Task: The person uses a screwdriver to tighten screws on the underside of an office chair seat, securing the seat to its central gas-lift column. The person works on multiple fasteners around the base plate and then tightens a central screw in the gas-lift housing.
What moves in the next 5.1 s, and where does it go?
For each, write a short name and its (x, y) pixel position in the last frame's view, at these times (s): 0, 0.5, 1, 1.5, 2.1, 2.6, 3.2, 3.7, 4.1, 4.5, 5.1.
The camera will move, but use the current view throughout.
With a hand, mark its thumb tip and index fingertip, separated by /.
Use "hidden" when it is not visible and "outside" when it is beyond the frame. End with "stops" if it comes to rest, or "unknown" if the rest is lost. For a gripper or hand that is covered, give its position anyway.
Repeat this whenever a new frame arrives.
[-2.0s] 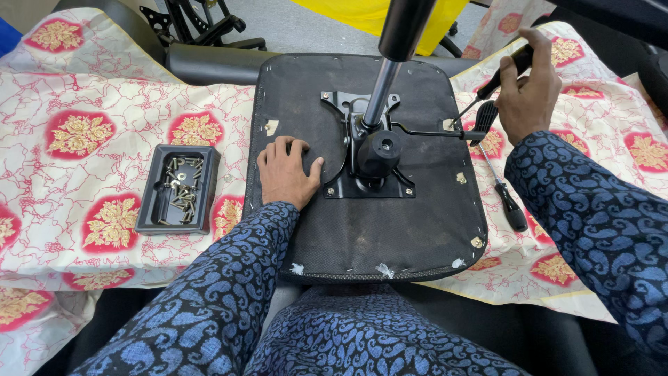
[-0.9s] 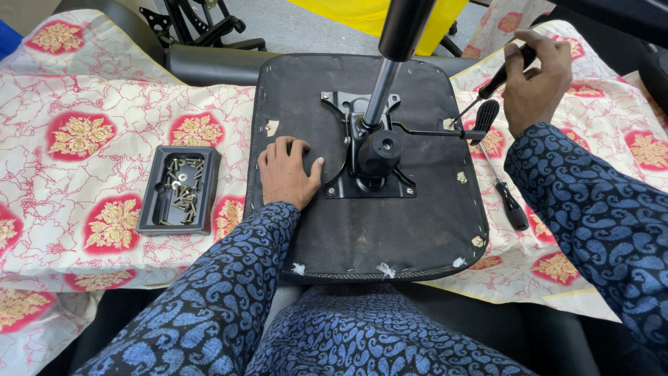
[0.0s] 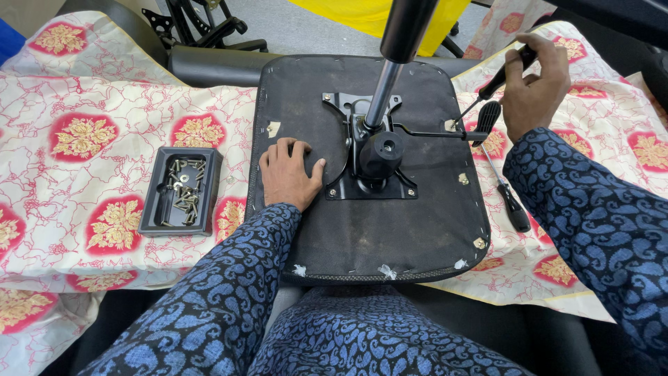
right hand: (515, 54)/(519, 35) (518, 46)/(522, 31) (515, 54)/(520, 36) (519, 54)/(532, 35) (513, 60)/(523, 41) (513, 56)/(520, 38) (513, 53)/(524, 33) (512, 57)/(520, 35) (513, 57)/(522, 38) (520, 62)/(533, 33) (511, 57)/(518, 34)

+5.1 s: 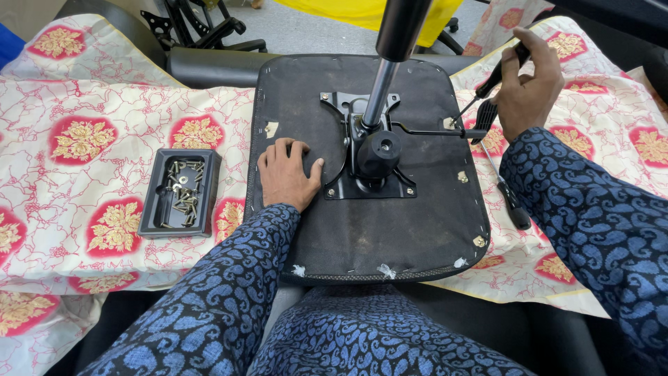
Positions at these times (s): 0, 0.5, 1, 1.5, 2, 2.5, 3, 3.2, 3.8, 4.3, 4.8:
left hand: (319, 162)/(304, 149) (320, 162)/(305, 150) (320, 161)/(305, 150) (345, 124)/(329, 118) (457, 186)/(451, 163) (456, 184)/(453, 163) (455, 181)/(452, 156) (458, 181)/(455, 155) (476, 150)/(465, 147) (473, 135)/(457, 124) (475, 135)/(457, 117)
right hand: (509, 53)/(516, 30) (515, 53)/(523, 25) (516, 55)/(526, 23) (520, 59)/(527, 24) (517, 56)/(533, 24) (506, 57)/(515, 39) (504, 62)/(515, 35) (515, 68)/(533, 31) (506, 60)/(512, 38) (516, 66)/(528, 29) (520, 60)/(530, 27)

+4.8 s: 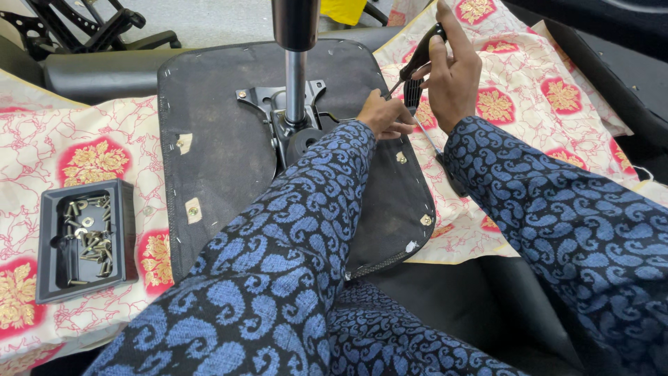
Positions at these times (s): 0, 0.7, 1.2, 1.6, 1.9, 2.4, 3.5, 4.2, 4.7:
left hand: (408, 118)/(389, 100) (391, 102)/(382, 102) (254, 123)/(250, 129) (275, 151)/(261, 160) stops
right hand: (435, 39)/(438, 4) (422, 38)/(425, 16) (428, 42)/(430, 18) (436, 38)/(432, 9) (423, 31)/(426, 15) (421, 29)/(421, 13) (429, 36)/(433, 15) (419, 34)/(428, 13) (423, 30)/(424, 14)

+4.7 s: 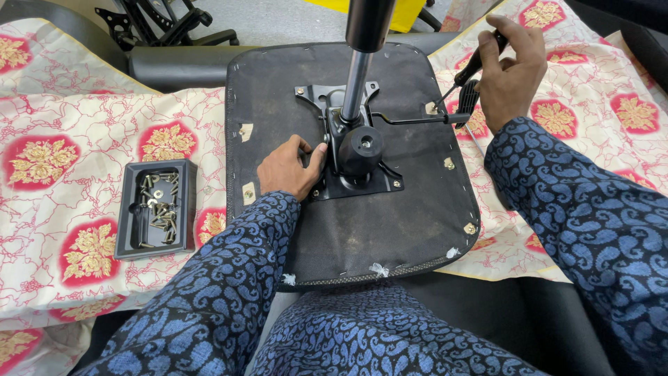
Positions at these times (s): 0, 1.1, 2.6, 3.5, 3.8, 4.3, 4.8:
right hand: (486, 31)/(489, 14) (488, 39)/(493, 19) (493, 39)/(494, 17) (492, 46)/(500, 13) (480, 40)/(491, 20) (483, 42)/(497, 18) (490, 44)/(498, 17)

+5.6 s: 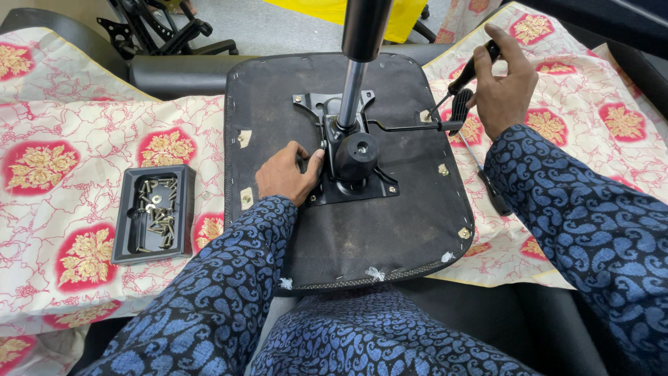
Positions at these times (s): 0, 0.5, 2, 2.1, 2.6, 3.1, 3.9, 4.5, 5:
right hand: (481, 50)/(487, 28) (489, 50)/(493, 24) (477, 51)/(477, 33) (476, 53)/(477, 39) (482, 49)/(483, 33) (488, 55)/(488, 34) (480, 54)/(485, 40) (482, 53)/(486, 43) (481, 51)/(489, 29)

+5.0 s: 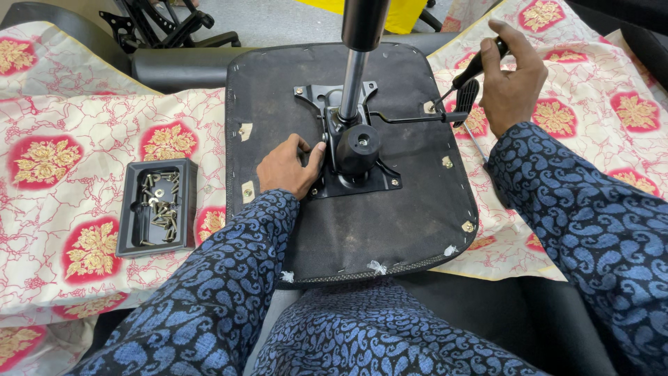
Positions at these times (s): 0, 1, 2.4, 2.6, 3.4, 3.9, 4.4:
black-handled screwdriver with yellow marking: (469, 72) (468, 71) (466, 70) (465, 72) (463, 69) (465, 72) (423, 66)
right hand: (487, 40)/(495, 17) (495, 47)/(501, 18) (480, 45)/(493, 19) (473, 44)/(489, 19) (473, 45)/(483, 21) (473, 49)/(490, 36) (444, 51)/(455, 37)

